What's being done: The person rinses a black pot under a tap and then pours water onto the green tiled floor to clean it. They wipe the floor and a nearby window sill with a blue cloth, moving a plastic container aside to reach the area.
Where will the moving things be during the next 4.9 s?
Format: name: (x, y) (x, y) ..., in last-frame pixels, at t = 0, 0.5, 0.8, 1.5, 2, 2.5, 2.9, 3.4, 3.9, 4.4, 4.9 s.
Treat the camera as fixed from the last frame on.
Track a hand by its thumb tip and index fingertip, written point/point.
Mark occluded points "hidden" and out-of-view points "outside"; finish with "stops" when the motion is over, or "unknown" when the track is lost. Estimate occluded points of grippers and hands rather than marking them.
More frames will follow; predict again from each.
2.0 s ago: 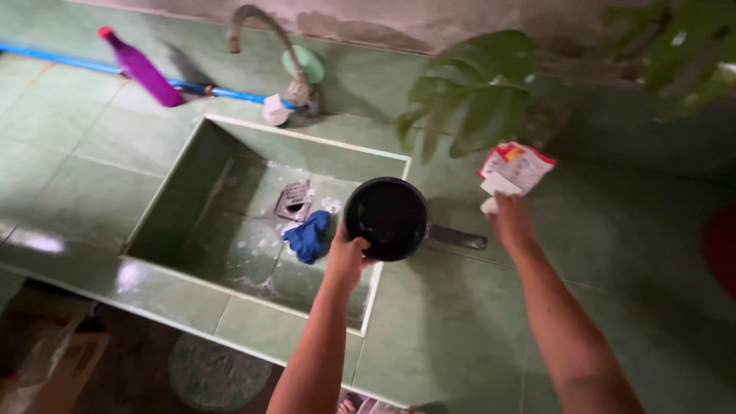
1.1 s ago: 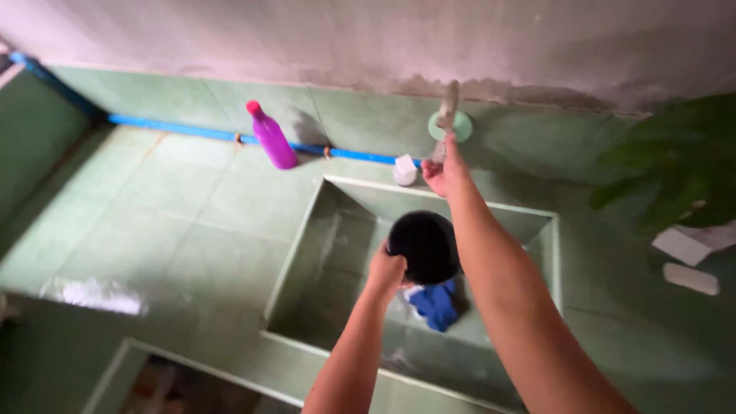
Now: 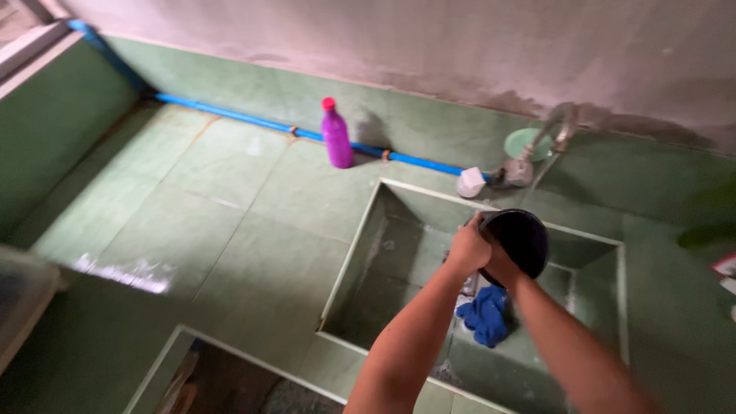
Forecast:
left hand: (479, 241)/(476, 213) (470, 242)/(471, 213) (472, 242)/(472, 205) (475, 241)/(483, 202) (474, 247)/(480, 206) (468, 239)/(474, 199) (466, 251)/(470, 213) (470, 250)/(473, 211) (471, 247)/(478, 209) stops
right hand: (469, 245)/(467, 236) (467, 245)/(460, 231) (498, 254)/(493, 245) (497, 229)/(497, 223) (478, 235)/(472, 221) (465, 246)/(463, 229) (463, 256)/(456, 244) (470, 251)/(470, 235) (475, 244)/(466, 229) (478, 232)/(469, 216) (475, 257)/(474, 240)

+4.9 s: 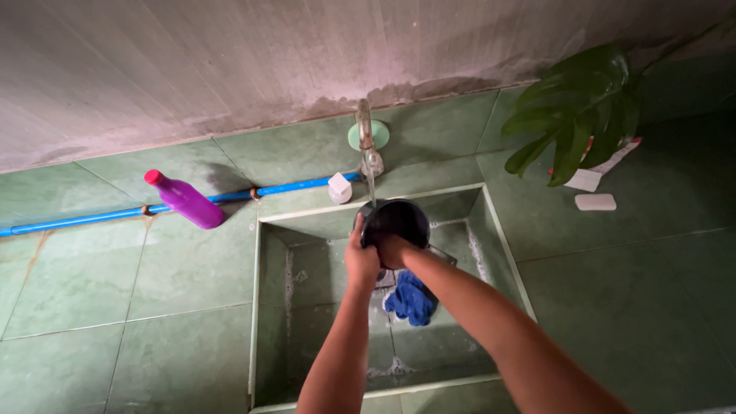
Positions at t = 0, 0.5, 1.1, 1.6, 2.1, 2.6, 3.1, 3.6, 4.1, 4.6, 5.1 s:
black plastic pot with handle: (396, 232) (390, 235) (383, 234) (379, 238) (378, 236) (392, 238) (389, 243) (388, 237) (392, 234) stops
left hand: (368, 248)/(359, 211) (365, 252)/(358, 211) (364, 257)/(345, 223) (365, 256)/(352, 229) (365, 253)/(348, 229) (364, 254)/(356, 224) (362, 260)/(357, 230) (365, 255)/(356, 222) stops
right hand: (378, 256)/(373, 241) (386, 255)/(384, 241) (381, 148)/(378, 168) (368, 157)/(369, 171) (383, 167)/(391, 165) (377, 245)/(380, 239) (365, 275)/(359, 262) (369, 264)/(357, 243) (386, 261)/(371, 245) (372, 264)/(365, 242) (376, 197)/(375, 202)

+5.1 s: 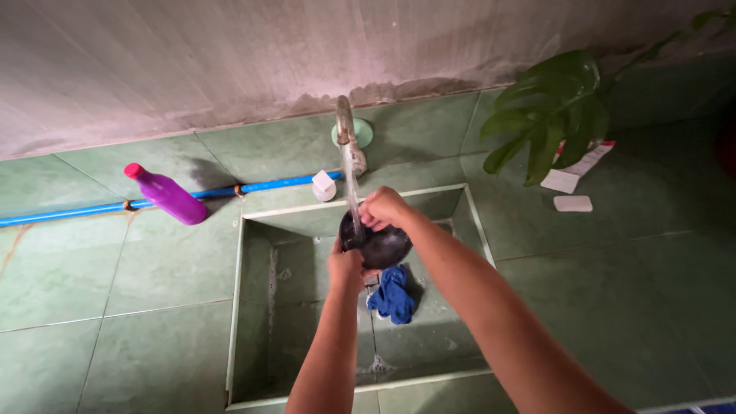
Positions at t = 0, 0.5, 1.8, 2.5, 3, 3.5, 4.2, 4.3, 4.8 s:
black plastic pot with handle: (376, 237) (375, 243) (303, 249) (72, 268) outside (63, 239) outside outside (39, 246)
left hand: (358, 258)/(346, 230) (357, 266)/(345, 237) (272, 263)/(275, 239) (82, 281)/(67, 277) (9, 273)/outside outside outside outside outside
right hand: (362, 206)/(362, 212) (356, 165)/(358, 174) (356, 261)/(359, 274) (98, 290)/(109, 294) (1, 266)/(13, 269) (65, 262)/(73, 269) outside outside (40, 274)/(44, 279)

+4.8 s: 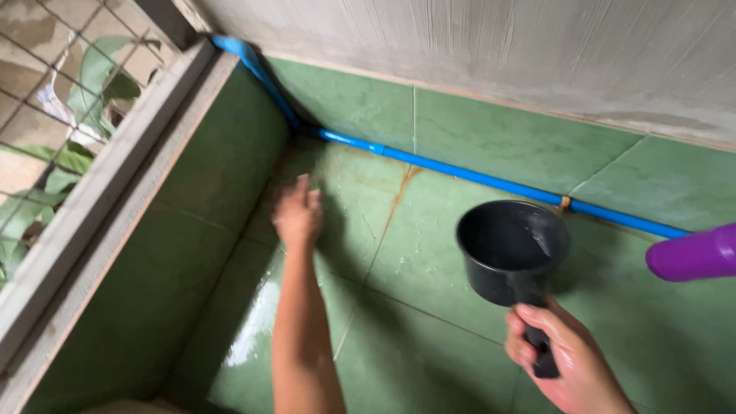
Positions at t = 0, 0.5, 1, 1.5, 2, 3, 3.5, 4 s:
black plastic pot with handle: (512, 250) (575, 314) (644, 349) (620, 359) (562, 329) (567, 314) (445, 185) (474, 249)
left hand: (315, 196)/(303, 181) (375, 212)/(359, 194) (285, 326)/(250, 330) (442, 272)/(428, 251) (229, 328)/(202, 356) (300, 199)/(276, 196) (376, 179)/(354, 158) (311, 211)/(300, 193)
right hand: (526, 308)/(519, 311) (605, 401)/(588, 405) outside outside outside (581, 399)/(570, 400) (443, 226)/(446, 229) (498, 311)/(493, 312)

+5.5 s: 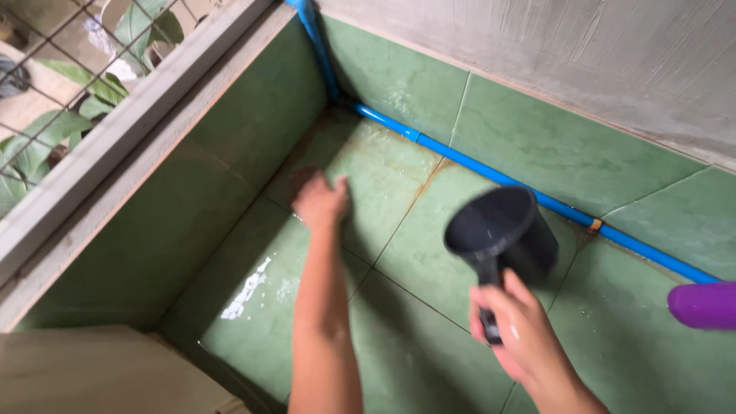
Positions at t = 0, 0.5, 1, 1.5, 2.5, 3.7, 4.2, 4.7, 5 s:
black plastic pot with handle: (500, 235) (522, 231) (608, 329) (628, 337) outside outside outside outside outside
left hand: (343, 178)/(310, 165) (352, 161)/(322, 148) (474, 180)/(451, 150) (376, 169)/(349, 151) (439, 179)/(420, 155) (536, 231)/(520, 200) (360, 197)/(336, 180) (546, 216)/(523, 183) (591, 288)/(596, 261)
right hand: (477, 291)/(482, 292) (531, 305)/(515, 304) outside/(602, 412) outside outside outside outside outside outside

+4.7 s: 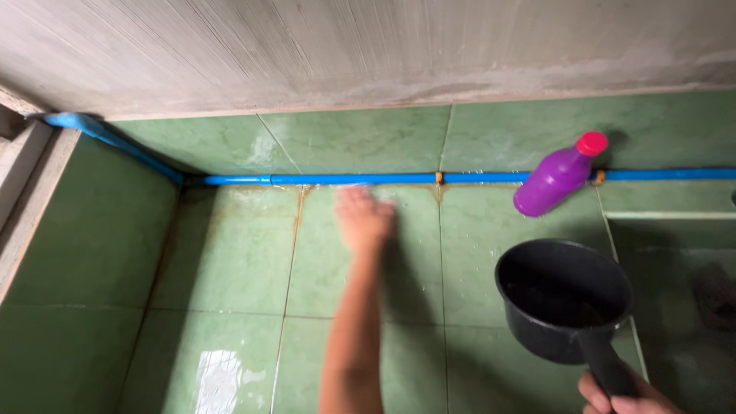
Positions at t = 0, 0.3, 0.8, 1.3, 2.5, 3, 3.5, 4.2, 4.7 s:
black plastic pot with handle: (563, 298) (629, 306) outside outside outside outside outside outside outside
purple bottle with red cap: (558, 177) (558, 177) (558, 177) (538, 165) (426, 188) stops
left hand: (390, 202)/(361, 184) (440, 245)/(435, 221) (471, 257)/(450, 232) (566, 189)/(503, 174) (514, 187)/(477, 171) (593, 205)/(588, 192) (529, 163)/(486, 155) (693, 184)/(673, 151) (502, 208)/(463, 195)
right hand: (619, 404)/(590, 381) outside outside outside outside outside outside outside outside

